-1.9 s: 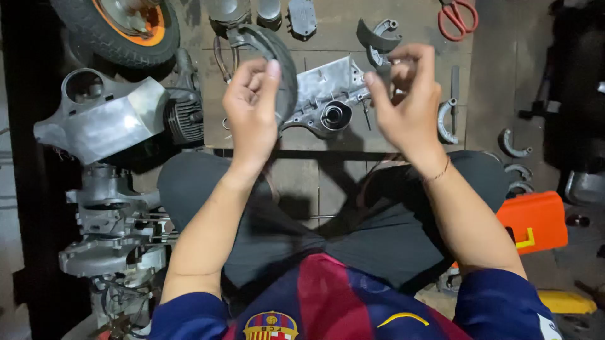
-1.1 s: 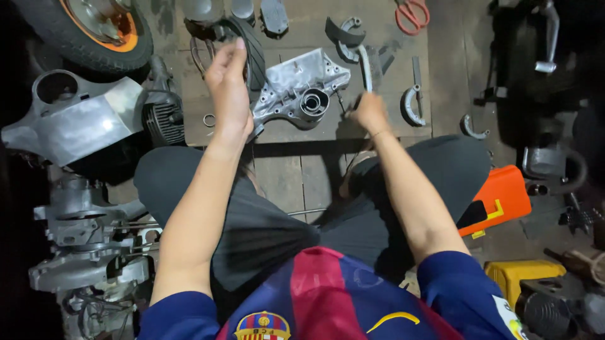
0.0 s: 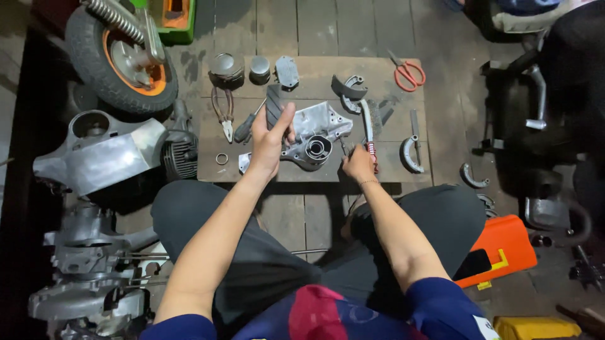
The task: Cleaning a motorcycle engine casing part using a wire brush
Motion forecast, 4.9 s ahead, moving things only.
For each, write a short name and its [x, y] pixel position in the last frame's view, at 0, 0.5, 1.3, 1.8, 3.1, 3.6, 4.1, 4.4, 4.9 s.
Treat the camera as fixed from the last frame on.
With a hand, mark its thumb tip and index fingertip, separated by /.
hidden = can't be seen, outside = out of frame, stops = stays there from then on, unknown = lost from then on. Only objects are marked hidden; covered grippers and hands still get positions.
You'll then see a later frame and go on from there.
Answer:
curved metal brake shoe with grooved lining: [274, 106] [274, 108] [304, 124] [281, 118] [254, 107] [254, 110] [244, 115] [236, 117] [236, 126]
pick tool with dark cylindrical handle: hidden hidden [329, 131] [318, 111] [295, 100] [295, 105] [289, 110] [276, 113] [275, 119]
small thin pen-shaped wire brush: [344, 149] [346, 135] [354, 89] [418, 66] [361, 89] [367, 86] [354, 106] [371, 81] [341, 98]
left hand: [292, 106]/[286, 115] [299, 110]/[288, 119] [341, 139]/[317, 127] [311, 125]/[297, 122] [285, 107]/[276, 104] [289, 115]/[274, 110] [283, 122]/[264, 113] [273, 124]/[256, 118] [269, 129]/[256, 126]
right hand: [345, 158]/[355, 153] [352, 141]/[350, 149] [346, 110]/[337, 115] [396, 86]/[393, 84] [368, 97]/[364, 92] [378, 101]/[376, 93] [362, 114]/[357, 106] [382, 96]/[377, 88] [349, 116]/[345, 108]

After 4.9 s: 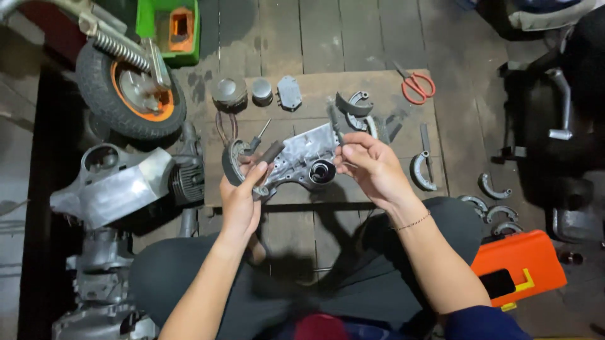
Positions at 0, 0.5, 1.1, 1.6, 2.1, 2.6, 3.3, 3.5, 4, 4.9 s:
curved metal brake shoe with grooved lining: [232, 163] [258, 140] [270, 147] [263, 149] [260, 153] [286, 158] [289, 157] [289, 156] [293, 163] [280, 147]
pick tool with dark cylindrical handle: [270, 153] [295, 135] [311, 145] [293, 154] [293, 157] [318, 168] [375, 147] [378, 145] [374, 155] [355, 166]
small thin pen-shaped wire brush: [337, 130] [349, 135] [351, 141] [371, 164] [357, 164] [358, 164] [361, 162] [361, 162] hidden hidden
left hand: [265, 165]/[252, 161] [281, 140]/[280, 138] [296, 149]/[291, 147] [280, 152]/[282, 145] [279, 155]/[283, 147] [304, 162]/[307, 155] [280, 155]/[299, 141] [280, 157]/[294, 135] [273, 156]/[308, 145] [270, 157]/[282, 137]
right hand: [346, 149]/[342, 139] [356, 151]/[345, 146] [356, 145]/[355, 138] [376, 173]/[380, 167] [363, 176]/[369, 168] [314, 174]/[313, 158] [368, 144]/[372, 135] [365, 146]/[372, 133] [363, 157]/[362, 150] [341, 170]/[344, 158]

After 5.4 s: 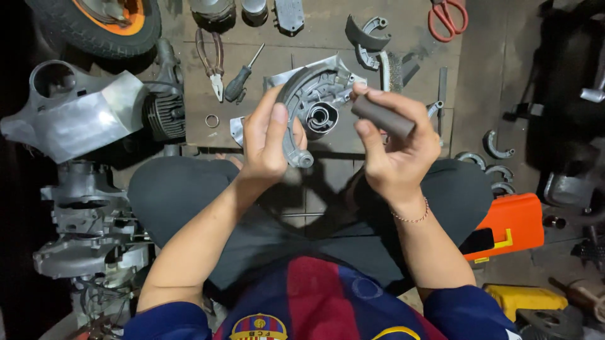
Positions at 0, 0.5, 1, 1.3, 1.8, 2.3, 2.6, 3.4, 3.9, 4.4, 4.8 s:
curved metal brake shoe with grooved lining: [292, 96] [297, 102] [293, 100] [295, 100] [295, 103] [292, 104] [295, 106] [296, 108] [273, 91] [274, 92] [257, 92]
pick tool with dark cylindrical handle: [382, 117] [383, 117] [367, 120] [348, 130] [339, 128] [339, 129] [340, 128] [347, 128] [395, 100] [365, 122] [353, 131]
left hand: [277, 106]/[302, 83] [276, 107]/[303, 87] [273, 94]/[299, 143] [275, 95]/[299, 144] [278, 110]/[313, 108] [269, 93]/[293, 151] [276, 97]/[300, 154] [280, 109]/[314, 105] [259, 81]/[286, 131] [266, 84]/[291, 101] [233, 90]/[273, 137]
right hand: [355, 116]/[373, 96] [356, 113]/[373, 96] [344, 111]/[360, 98] [322, 126]/[336, 108] [313, 124]/[329, 110] [312, 126]/[329, 111] [316, 123]/[335, 111] [324, 125]/[340, 109] [374, 93]/[390, 81] [360, 133]/[371, 122] [347, 135]/[346, 132]

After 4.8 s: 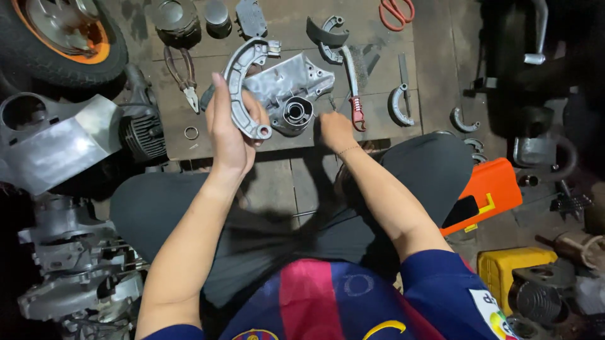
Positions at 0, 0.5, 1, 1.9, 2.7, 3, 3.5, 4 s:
curved metal brake shoe with grooved lining: [234, 77] [232, 85] [225, 96] [238, 51] [209, 38] [207, 27] [193, 68] [213, 78]
large wire brush with red handle: [354, 87] [353, 84] [368, 67] [315, 50] [290, 83] [292, 78] [271, 103] [274, 103]
pick tool with dark cylindrical handle: [329, 115] [322, 127] [322, 127] hidden hidden hidden hidden hidden
left hand: [212, 77]/[255, 121] [208, 79]/[253, 112] [191, 91]/[249, 98] [233, 71]/[237, 53] [216, 68]/[213, 45] [222, 66]/[222, 43] [160, 57]/[200, 67] [180, 69]/[212, 85]
right hand: [326, 127]/[324, 125] [352, 110]/[369, 101] [364, 78]/[372, 83] [339, 81]/[324, 111] [316, 115]/[324, 134] [316, 111]/[322, 131] [294, 131]/[301, 150] [296, 132]/[304, 151]

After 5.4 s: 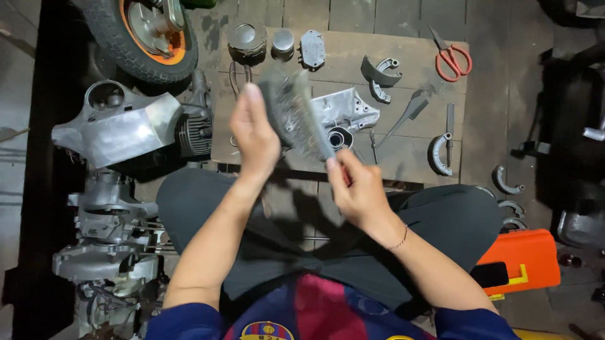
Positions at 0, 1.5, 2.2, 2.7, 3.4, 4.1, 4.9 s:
curved metal brake shoe with grooved lining: [270, 104] [284, 106] [281, 108] [263, 99] [284, 109] [249, 91] [280, 89]
large wire brush with red handle: [319, 134] [323, 130] [328, 132] [316, 142] [330, 134] [308, 149] [327, 136]
left hand: [250, 93]/[275, 105] [263, 88]/[284, 104] [262, 84]/[270, 112] [242, 77]/[261, 82] [266, 91]/[285, 113] [226, 68]/[251, 90] [259, 63]/[282, 71]
right hand: [333, 164]/[334, 175] [330, 158]/[330, 169] [338, 164]/[345, 176] [329, 173]/[333, 176] [340, 160]/[344, 171] [322, 178]/[328, 183] [335, 168]/[345, 175]

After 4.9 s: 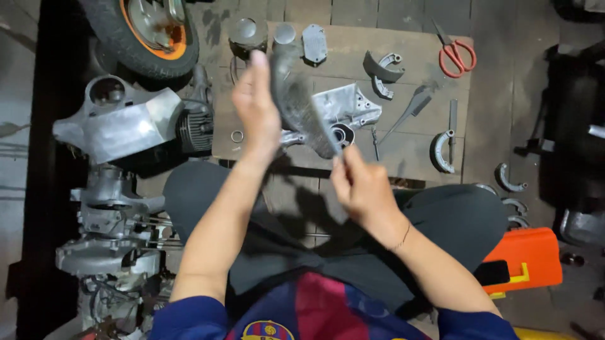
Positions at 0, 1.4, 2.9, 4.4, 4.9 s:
curved metal brake shoe with grooved lining: [280, 85] [280, 110] [279, 107] [269, 103] [267, 101]
large wire brush with red handle: [327, 132] [385, 99] [350, 114] [322, 134] [321, 133]
left hand: [258, 58]/[282, 66] [268, 74]/[274, 105] [262, 69]/[280, 90] [246, 74]/[274, 84] [245, 77]/[268, 94]
right hand: [336, 165]/[346, 172] [383, 126]/[365, 131] [353, 141]/[353, 155] [327, 160]/[336, 169] [329, 161]/[336, 172]

